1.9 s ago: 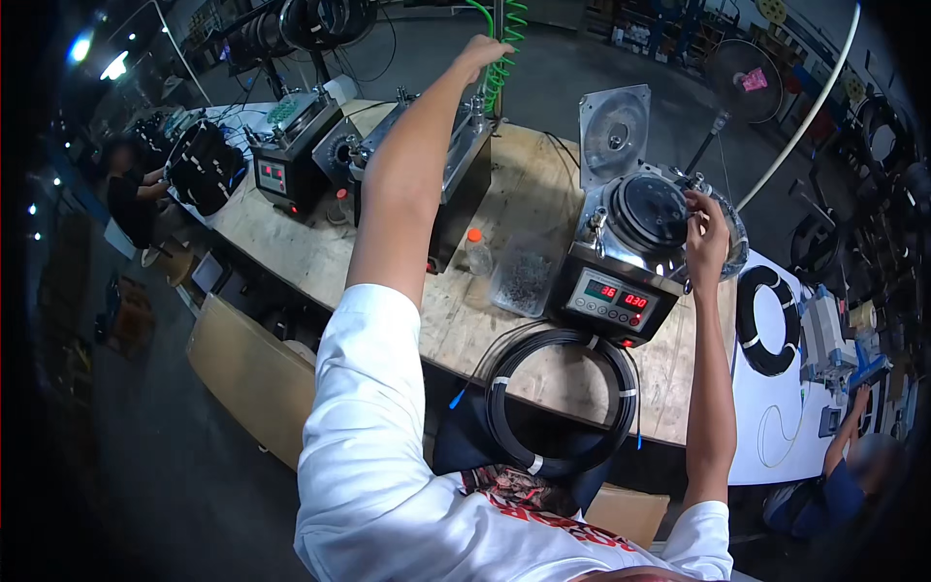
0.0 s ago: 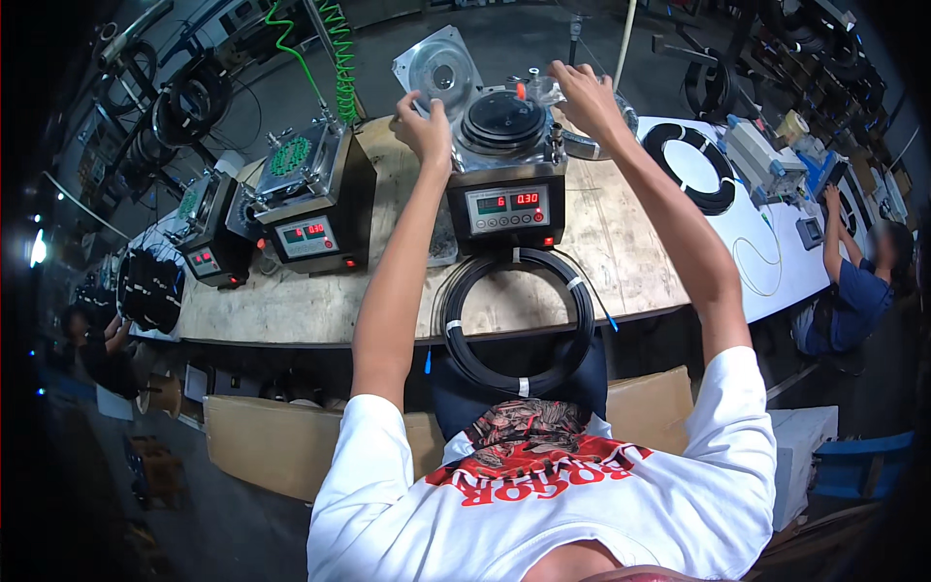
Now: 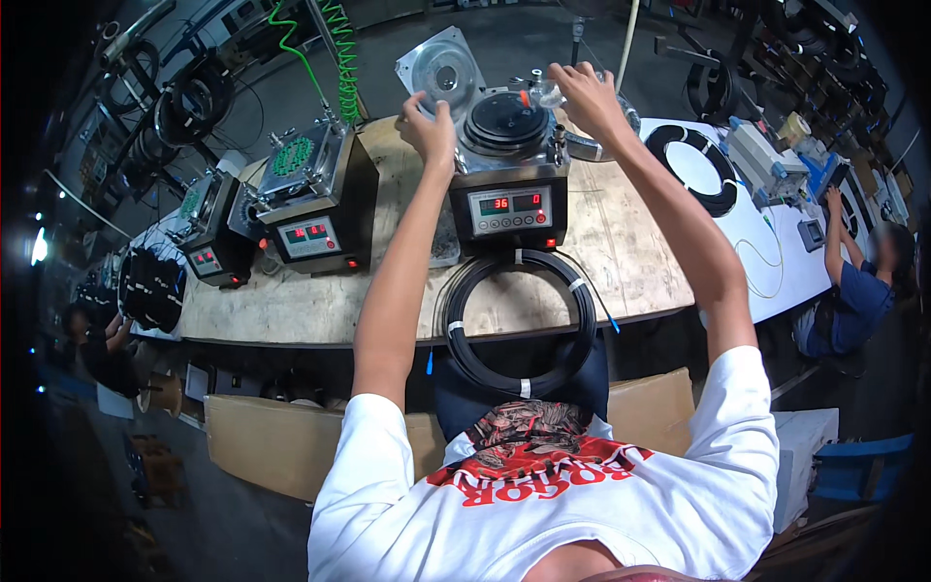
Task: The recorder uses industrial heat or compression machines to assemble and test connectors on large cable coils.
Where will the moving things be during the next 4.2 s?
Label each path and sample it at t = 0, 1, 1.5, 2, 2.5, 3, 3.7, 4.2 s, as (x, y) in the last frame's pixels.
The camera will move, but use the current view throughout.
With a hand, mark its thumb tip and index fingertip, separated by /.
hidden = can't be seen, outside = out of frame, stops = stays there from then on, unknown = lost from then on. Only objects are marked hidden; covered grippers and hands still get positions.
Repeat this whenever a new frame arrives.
small clear bottle with orange cap: (543, 96) (517, 107) (515, 62) (387, 83) (380, 233) (384, 236) (390, 243) (390, 243)
square metal fixture plate with blue ring: (444, 77) (439, 76) (439, 76) (439, 76) (439, 76) (443, 77) (489, 74) (498, 104)
left hand: (448, 105)/(425, 94) (445, 126)/(423, 96) (475, 88)/(471, 73) (420, 85)/(396, 80) (402, 230)/(384, 229) (440, 115)/(423, 107) (460, 110)/(452, 51) (462, 124)/(446, 99)
right hand: (564, 99)/(553, 77) (521, 100)/(517, 99) (514, 85)/(527, 61) (528, 66)/(525, 61) (538, 66)/(530, 67) (538, 72)/(533, 69) (532, 73)/(532, 67) (538, 100)/(541, 86)

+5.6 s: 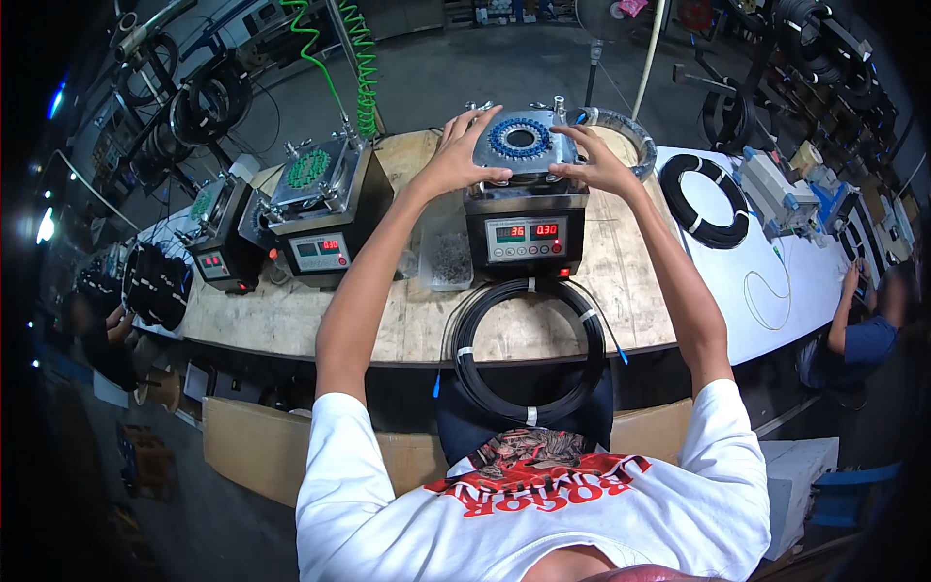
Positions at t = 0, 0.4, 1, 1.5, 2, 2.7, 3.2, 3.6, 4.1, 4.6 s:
left hand: (509, 172)/(495, 107) (506, 118)/(505, 94) (459, 141)/(454, 113) (440, 329)/(435, 322) (430, 325)/(431, 323) (505, 312)/(504, 302) (531, 313)/(531, 301) stops
right hand: (550, 169)/(554, 132) (535, 107)/(546, 101) (584, 153)/(578, 138) (599, 308)/(607, 301) (618, 312)/(614, 310) (553, 302)/(549, 290) (541, 290)/(532, 284) (537, 293)/(534, 285) (540, 295)/(536, 285) (546, 308)/(538, 295)

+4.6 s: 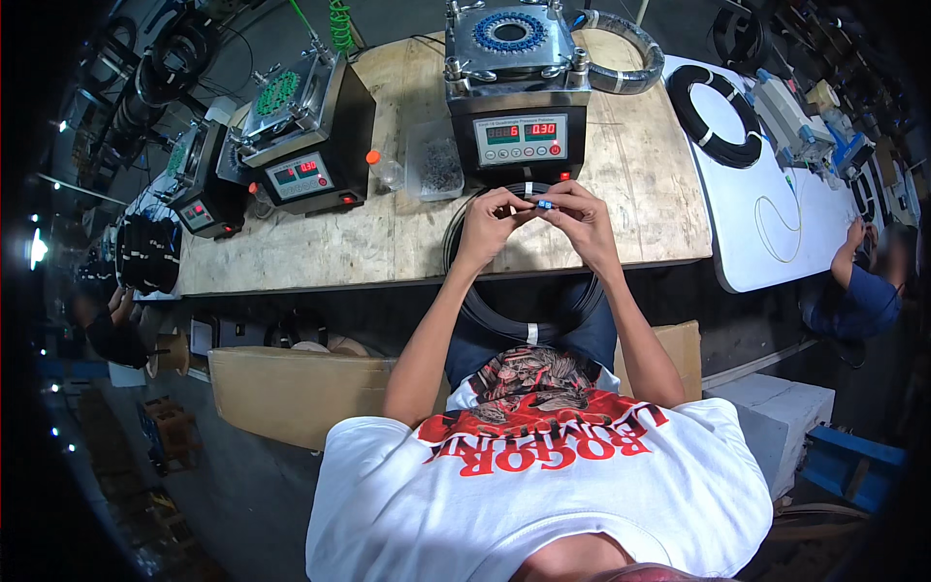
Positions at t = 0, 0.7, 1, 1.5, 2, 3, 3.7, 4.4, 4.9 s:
left hand: (532, 214)/(529, 210) (533, 217)/(529, 209) (529, 221)/(524, 214) (451, 176)/(451, 171) (440, 175)/(447, 165) (517, 187)/(518, 176) (525, 199)/(528, 189) stops

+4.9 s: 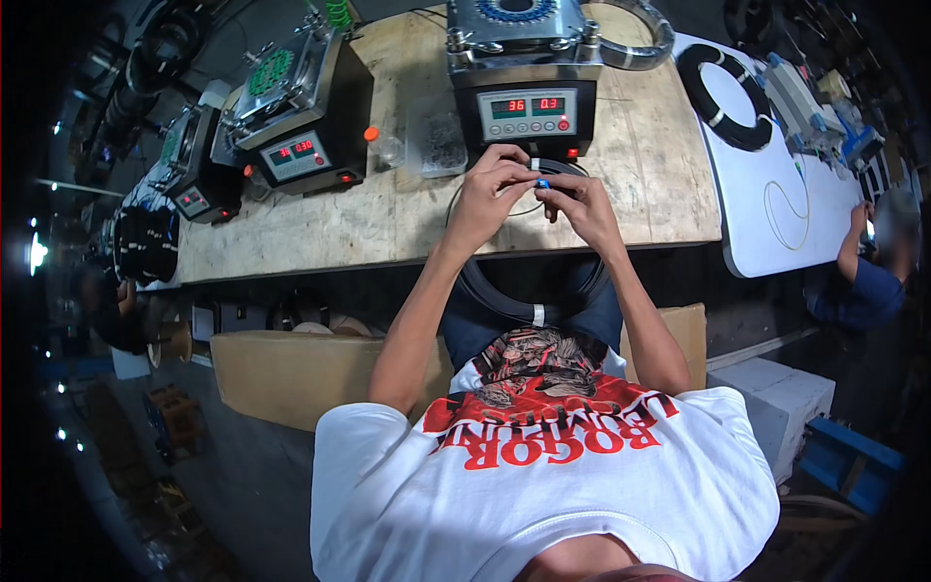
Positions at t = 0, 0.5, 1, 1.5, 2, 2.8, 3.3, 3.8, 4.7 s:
left hand: (529, 182)/(536, 173) (451, 151)/(451, 140) (446, 150)/(453, 138) (460, 126)/(463, 122) (545, 162)/(548, 155) (542, 172)/(546, 165) (540, 175)/(545, 167) (538, 186)/(547, 172) (461, 212)/(457, 202)
right hand: (540, 193)/(532, 185) (554, 191)/(547, 184) (560, 183)/(553, 174) (558, 183)/(550, 177) (550, 183)/(542, 173) (546, 185)/(538, 184) (544, 185)/(540, 192) (547, 190)/(543, 194) (587, 247)/(575, 237)

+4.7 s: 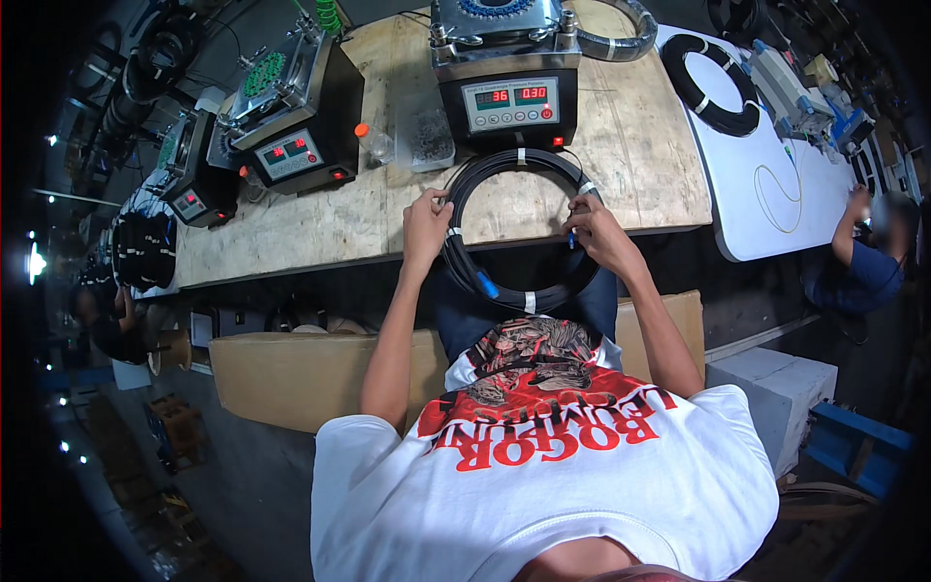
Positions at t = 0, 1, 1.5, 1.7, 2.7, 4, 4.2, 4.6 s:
black cable coil with blue connectors: (524, 230) (524, 231) (527, 232) (526, 232) (525, 231) (531, 217) (539, 188) (569, 156)
left hand: (451, 205)/(447, 195) (467, 193)/(447, 186) (462, 190)/(453, 180) (456, 206)/(452, 181) (451, 218)/(446, 202) (455, 224)/(431, 185) (462, 199)/(444, 155) (493, 172)/(488, 132)
right hand: (577, 234)/(564, 225) (582, 159)/(587, 156) (578, 169)/(579, 169) (584, 182)/(580, 171) (583, 206)/(581, 165) (602, 201)/(617, 173) (621, 181)/(636, 141) (642, 172)/(650, 122)

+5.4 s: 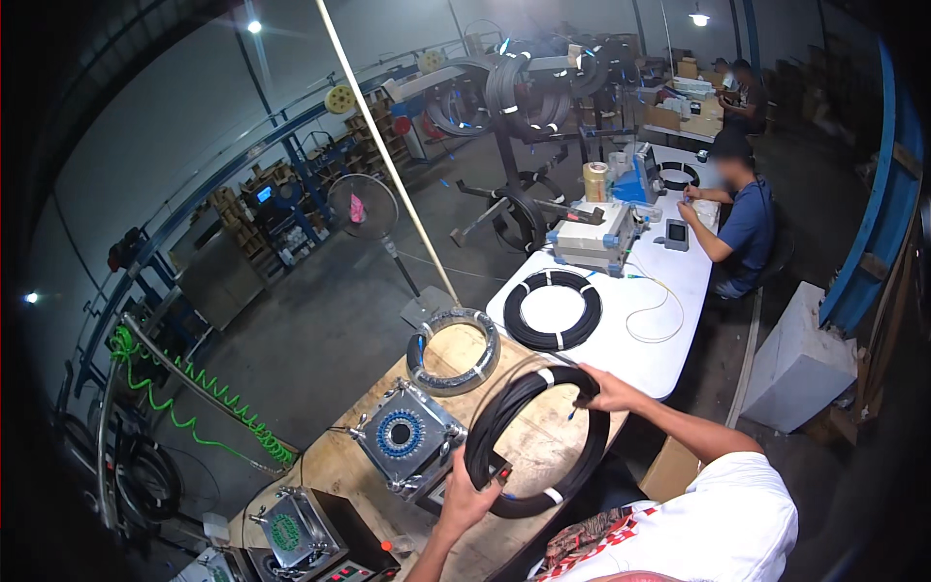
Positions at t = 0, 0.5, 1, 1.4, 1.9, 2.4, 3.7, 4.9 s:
black cable coil with blue connectors: (537, 441) (570, 233) (582, 86) (548, 102) (543, 97) (531, 106) hidden hidden
left hand: (498, 478)/(473, 444) (528, 246)/(505, 221) (553, 76)/(523, 54) (521, 90)/(505, 69) (518, 101)/(502, 76) (528, 116)/(494, 93) (363, 520)/(347, 487) unknown
right hand: (574, 406)/(570, 368) (615, 193)/(617, 174) (612, 55)/(606, 53) (574, 70)/(570, 67) (565, 76)/(567, 77) (577, 87)/(583, 71) (376, 405)/(364, 413) outside

